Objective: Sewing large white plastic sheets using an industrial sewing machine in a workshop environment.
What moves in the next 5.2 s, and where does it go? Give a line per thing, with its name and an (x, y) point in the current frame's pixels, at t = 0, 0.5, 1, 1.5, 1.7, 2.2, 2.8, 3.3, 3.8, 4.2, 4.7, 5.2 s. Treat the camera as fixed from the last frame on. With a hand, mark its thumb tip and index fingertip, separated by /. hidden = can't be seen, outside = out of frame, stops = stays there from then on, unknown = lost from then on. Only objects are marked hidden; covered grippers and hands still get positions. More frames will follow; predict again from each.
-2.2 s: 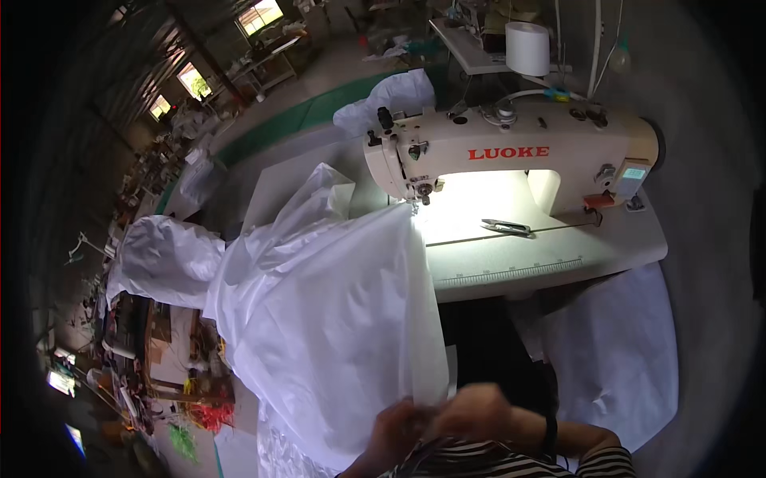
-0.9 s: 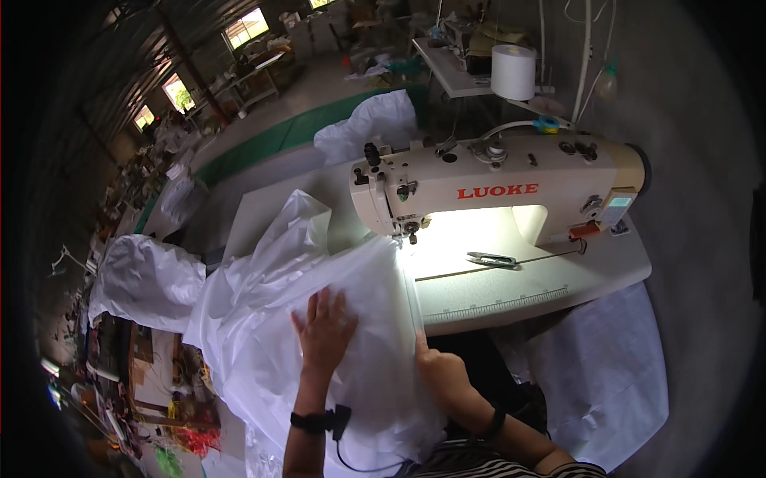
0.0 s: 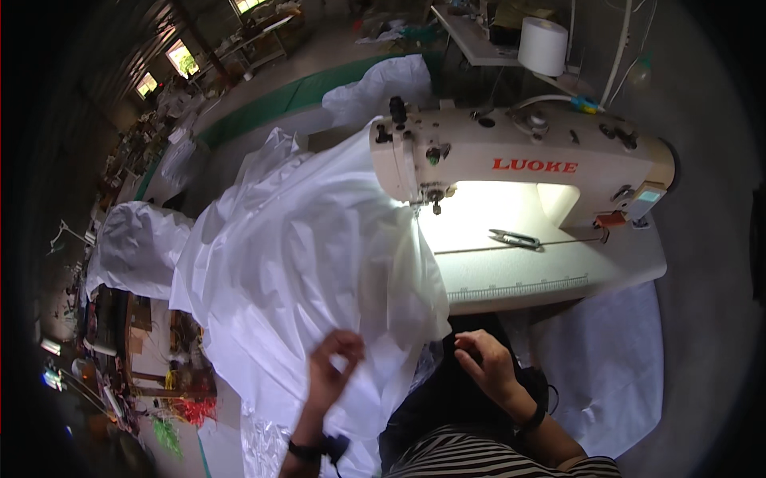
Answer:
white woven plastic sheet: (314, 275) (313, 300) (315, 307) (306, 297) (315, 301) (319, 305) (320, 310) (317, 302) (311, 268) (304, 250) (309, 266) (307, 278)
left hand: (359, 347)/(357, 336) (392, 405)/(386, 387) (390, 409)/(397, 413) (362, 403)/(363, 399) (387, 411)/(393, 402) (407, 420)/(420, 405) (424, 418)/(433, 409) (422, 417)/(432, 406) (324, 262)/(313, 239) (313, 222)/(304, 203) (391, 363)/(376, 349) (422, 383)/(429, 369)
right hand: (456, 352)/(460, 333) (419, 405)/(425, 401) (407, 446)/(406, 441) (410, 397)/(403, 383) (430, 422)/(426, 409) (431, 420)/(435, 407) (460, 355)/(436, 350) (438, 333)/(440, 300) (426, 314)/(425, 282) (419, 261)/(420, 238) (436, 351)/(442, 337) (435, 399)/(449, 400)

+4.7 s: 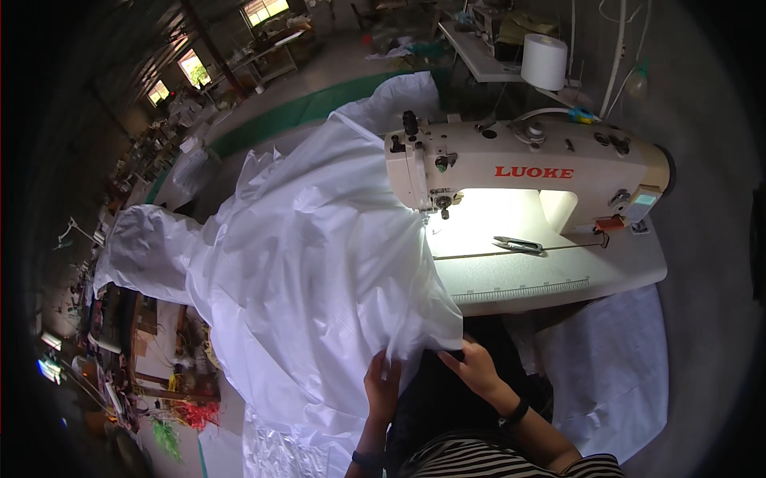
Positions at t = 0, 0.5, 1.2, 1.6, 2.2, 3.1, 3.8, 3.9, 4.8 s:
left hand: (399, 365)/(385, 351) (430, 383)/(436, 369) (436, 391)/(437, 378) (335, 291)/(321, 270) (344, 283)/(338, 263) (348, 268)/(340, 247) (420, 339)/(416, 320) (413, 339)/(413, 321) (422, 329)/(424, 325)
right hand: (443, 352)/(449, 339) (442, 398)/(456, 399) (453, 343)/(457, 315) (450, 342)/(446, 315) (434, 330)/(435, 299) (430, 315)/(431, 285) (436, 281)/(439, 257) (434, 285)/(439, 261) (435, 312)/(430, 299)

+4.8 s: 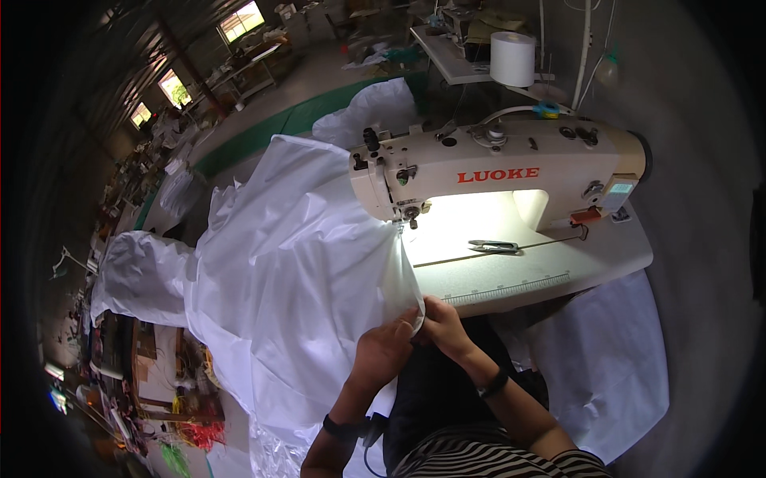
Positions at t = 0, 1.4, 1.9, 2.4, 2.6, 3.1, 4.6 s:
white woven plastic sheet: (299, 289) (296, 285) (295, 287) (294, 291) (295, 292) (294, 296) (278, 297)
metal thread snips: (494, 246) (494, 246) (494, 246) (494, 246) (494, 246) (494, 246) (463, 259)
left hand: (404, 336)/(406, 331) (383, 300)/(374, 275) (358, 250)/(349, 228) (390, 282)/(391, 257) (387, 271)/(388, 245) (384, 264)/(388, 237) (350, 287)/(351, 262)
right hand: (416, 318)/(410, 306) (427, 317)/(425, 306) (406, 276)/(405, 272) (405, 272)/(407, 253) (407, 266)/(406, 252) (423, 215)/(427, 219) (458, 267)/(465, 255)

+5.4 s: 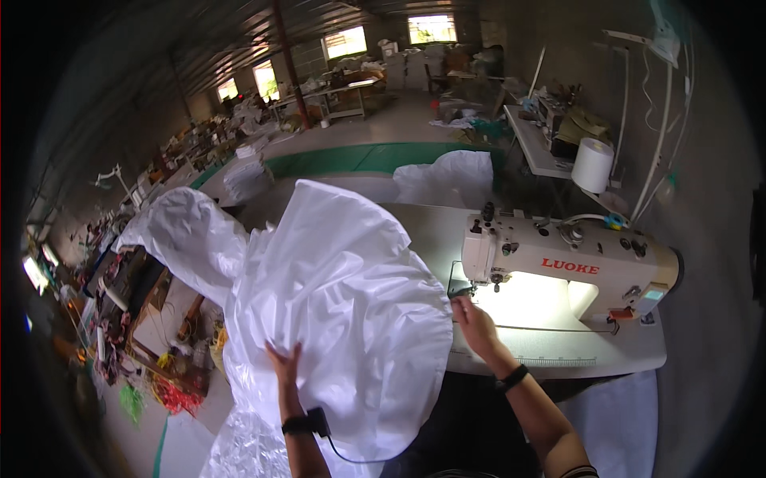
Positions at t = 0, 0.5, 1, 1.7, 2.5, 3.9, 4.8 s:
white woven plastic sheet: (337, 317) (349, 314) (333, 318) (273, 461) (335, 137) (422, 179) (422, 179)
metal thread snips: (462, 295) (472, 318) (501, 328) (538, 338) (548, 342) (553, 336) (553, 336)
white woven plastic sheet: hidden hidden hidden hidden (367, 403) (353, 423) (383, 387)
left hand: (302, 344)/(267, 335) (330, 370)/(297, 355) (381, 391)/(377, 372) (241, 419)/(219, 401) (362, 182)/(368, 154) (342, 409)/(343, 409) (280, 408)/(273, 397)
right hand: (455, 308)/(458, 305) (461, 321)/(461, 320) (404, 378)/(399, 370) (538, 343)/(537, 334) (545, 349)/(550, 335) (478, 390)/(475, 380) (350, 413)/(349, 405)

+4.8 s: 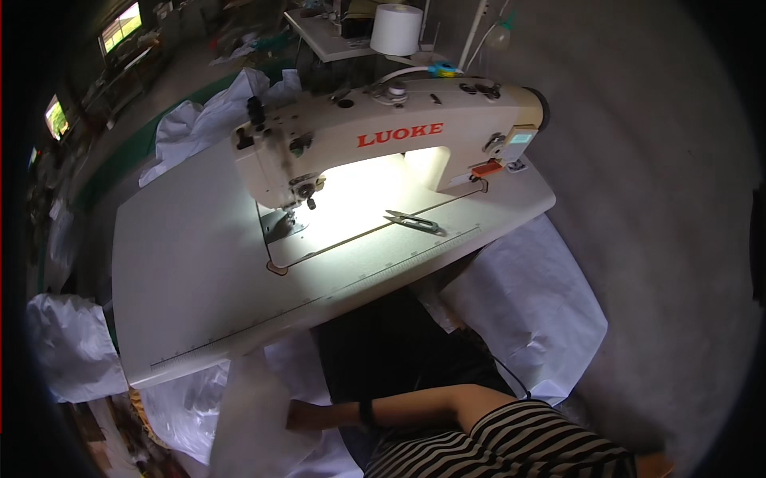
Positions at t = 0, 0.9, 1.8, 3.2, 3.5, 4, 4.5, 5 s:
white woven plastic sheet: (263, 412) (244, 314) (250, 343) (217, 339) (243, 312) (240, 319) (255, 284) (264, 277)
clear plastic liner sheet: (186, 406) (186, 406) (186, 406) (186, 406) (186, 406) (186, 406) (186, 406) (195, 452)
left hand: (224, 474)/(209, 467) (153, 238)/(140, 211) (255, 253)/(228, 235) (94, 255)/(98, 268) (145, 271)/(142, 269) (136, 296)/(118, 290) (250, 360)/(259, 353) (249, 382)/(239, 386)
right hand: (274, 421)/(267, 412) (449, 325)/(453, 295) (409, 338)/(410, 345) (300, 297)/(290, 262) (274, 288)/(262, 250) (155, 294)/(152, 275) (178, 283)/(156, 273) (176, 282)/(154, 273)

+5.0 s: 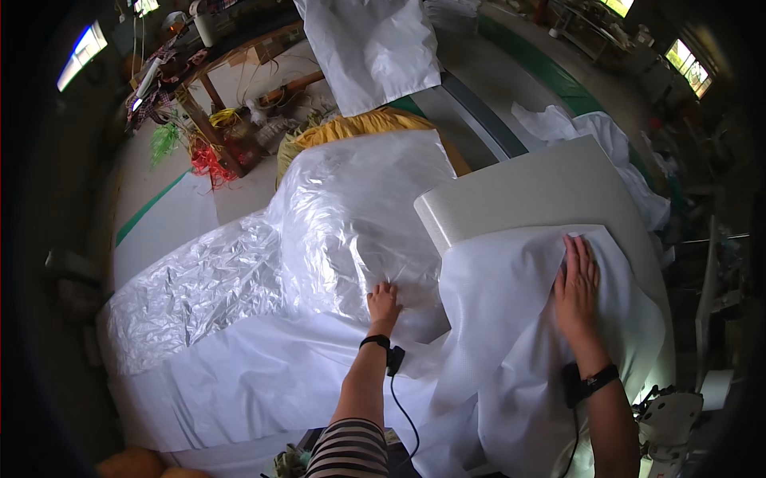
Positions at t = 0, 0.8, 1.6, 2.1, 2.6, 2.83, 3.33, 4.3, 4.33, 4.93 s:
white woven plastic sheet: (539, 341) (525, 319) (535, 336) (535, 336) (489, 372) (480, 371) (462, 370) (467, 363) (466, 365) (451, 373)
clear plastic liner sheet: (305, 251) (293, 253) (213, 396) hidden (547, 451) outside (506, 463) outside outside outside
left hand: (400, 300)/(393, 287) (323, 239)/(323, 241) unknown
right hand: (561, 271)/(571, 238) (551, 265)/(565, 235) (330, 451)/(330, 442) outside outside outside outside (524, 477)/outside outside (519, 474)/(511, 474)

